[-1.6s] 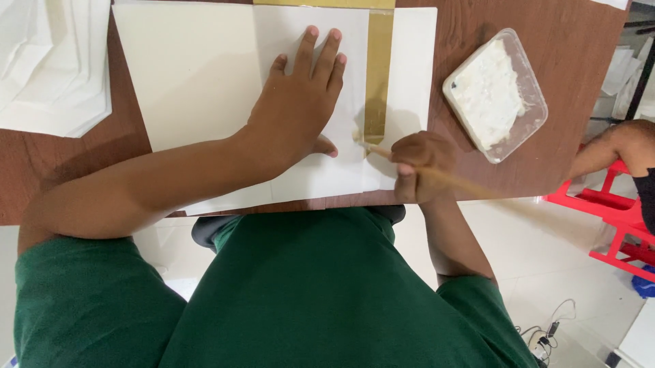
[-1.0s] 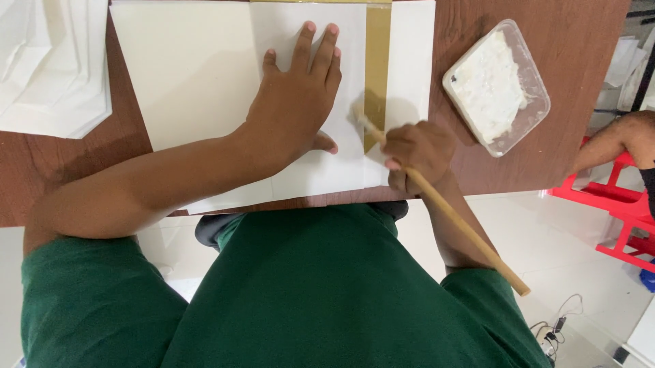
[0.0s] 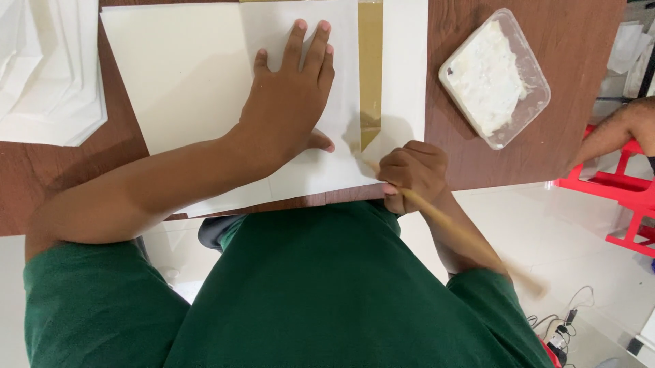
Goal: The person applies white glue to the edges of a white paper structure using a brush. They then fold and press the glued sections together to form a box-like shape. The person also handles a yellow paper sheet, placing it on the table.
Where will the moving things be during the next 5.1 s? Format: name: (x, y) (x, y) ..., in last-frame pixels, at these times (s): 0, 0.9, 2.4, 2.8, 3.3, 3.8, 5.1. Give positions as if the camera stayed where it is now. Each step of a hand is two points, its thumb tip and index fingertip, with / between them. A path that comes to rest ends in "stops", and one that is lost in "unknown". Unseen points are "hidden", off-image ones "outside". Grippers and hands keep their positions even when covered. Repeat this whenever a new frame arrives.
wooden-handled glue brush: (445, 221) (462, 185) (456, 198) (510, 158) outside (605, 122) (559, 151)
left hand: (328, 146)/(326, 48) (328, 148)/(325, 50) (330, 145)/(328, 45) (332, 144)/(329, 46) (424, 97)/(468, 22) (433, 103)/(513, 7) (334, 79)/outside
right hand: (387, 184)/(387, 177) (390, 177)/(387, 174) (391, 169)/(385, 162) (468, 160)/(448, 163) (595, 100)/(578, 98) (569, 70)/(549, 74) (529, 148)/(503, 139)

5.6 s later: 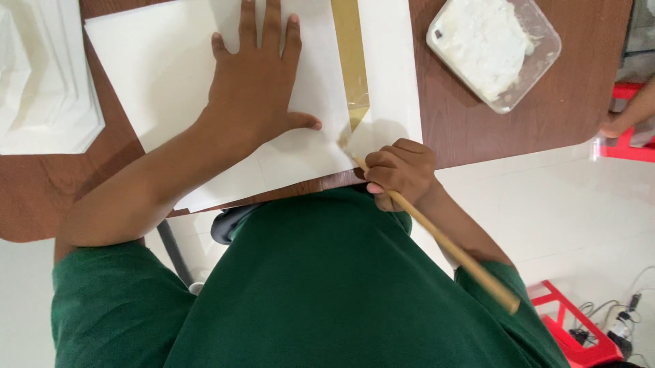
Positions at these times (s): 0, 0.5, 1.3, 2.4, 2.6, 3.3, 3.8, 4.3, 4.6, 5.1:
wooden-handled glue brush: (428, 226) (448, 183) (474, 164) (500, 147) (462, 140) (471, 143) (477, 99) (481, 48) (476, 49) (471, 52)
left hand: (319, 124)/(291, 16) (317, 125)/(290, 19) (317, 128)/(291, 20) (318, 130)/(291, 21) (317, 127)/(291, 20) (351, 107)/(359, 23) (427, 48)/(423, 60) outside/(458, 12) outside/(452, 14) outside
right hand: (372, 186)/(372, 177) (373, 161)/(376, 162) (398, 168)/(394, 164) (408, 149)/(400, 144) (383, 114)/(376, 108) (432, 128)/(430, 119) (541, 128)/(522, 115) (571, 101)/(568, 105) (563, 99)/(561, 101) (491, 145)/(481, 144)

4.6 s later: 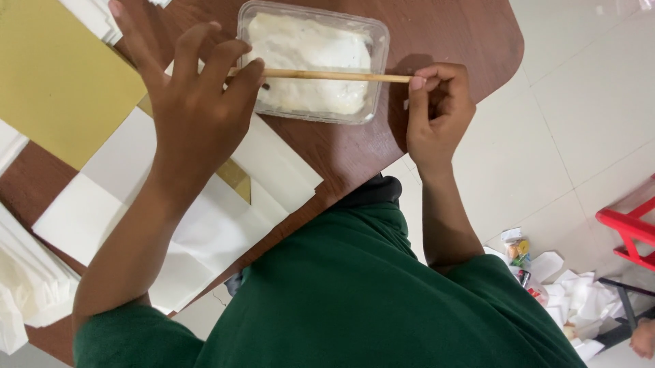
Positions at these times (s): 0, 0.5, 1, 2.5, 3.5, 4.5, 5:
left hand: (249, 46)/(248, 73) (137, 135)/(123, 127) (144, 174)/(114, 153) (149, 154)/(114, 132) (143, 156)/(111, 132) (216, 195)/(162, 136) (217, 197)/(159, 138)
right hand: (418, 75)/(419, 75) (361, 163)/(359, 160) (256, 191)/(253, 159) (170, 175)/(185, 178) (173, 175)/(193, 177) (260, 224)/(265, 228) (257, 227)/(257, 232)

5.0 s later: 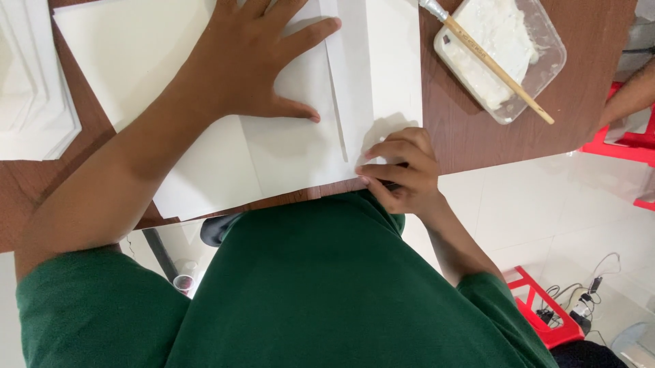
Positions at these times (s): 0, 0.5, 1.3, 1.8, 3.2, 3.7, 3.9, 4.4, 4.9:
white paper sheet folded into a bag: (302, 94) (303, 91) (298, 92) (303, 92) (296, 79) (297, 82) (297, 87) (298, 97) (289, 87)
left hand: (320, 118)/(331, 21) (319, 117)/(332, 17) (317, 123)/(317, 2) (314, 121)/outside (298, 184)/(313, 170) (273, 160)/(294, 142) (270, 164)/(292, 138) (297, 154)/(292, 113) (289, 108)/(284, 101)
right hand: (361, 169)/(360, 174) (357, 167)/(349, 170) (323, 69)/(324, 13) (346, 204)/(335, 161) (402, 132)/(390, 129) (404, 128)/(390, 126) (406, 129)/(390, 127) (354, 119)/(351, 120) (340, 108)/(338, 106)

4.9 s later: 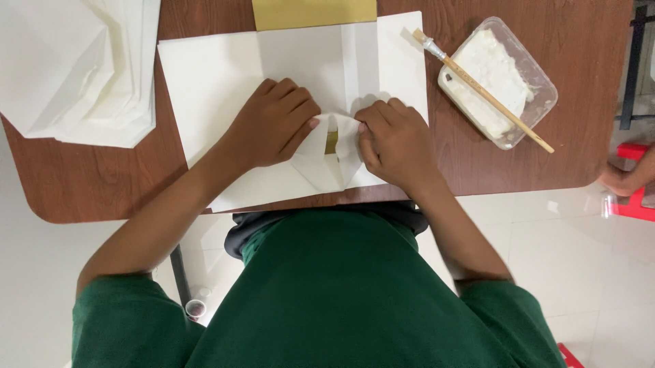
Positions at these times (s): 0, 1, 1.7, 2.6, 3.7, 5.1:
left hand: (318, 120)/(315, 117) (315, 90)/(306, 94) (319, 110)/(322, 81) (313, 126)/(296, 97) (299, 119)/(297, 114) (317, 120)/(304, 120)
right hand: (359, 122)/(357, 122) (328, 89)/(332, 85) (329, 85)/(333, 85) (356, 124)/(360, 108) (342, 111)/(349, 109) (332, 117)/(336, 100)

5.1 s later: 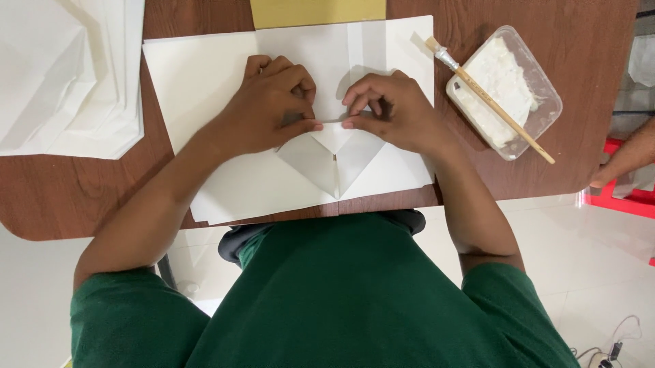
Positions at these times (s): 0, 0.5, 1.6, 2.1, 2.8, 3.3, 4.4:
wooden-handled glue brush: (490, 100) (490, 100) (490, 100) (490, 100) (566, 85) outside (645, 177)
left hand: (323, 127)/(309, 127) (321, 136)/(306, 130) (319, 116)/(328, 89) (323, 134)/(335, 85) (385, 166)/(404, 154) (477, 150)/(544, 77) (459, 137)/(542, 62)
right hand: (340, 125)/(345, 108) (334, 138)/(340, 115) (346, 105)/(339, 102) (372, 112)/(374, 96) (570, 109)/(556, 102) (650, 179)/(614, 169) (605, 150)/(579, 147)

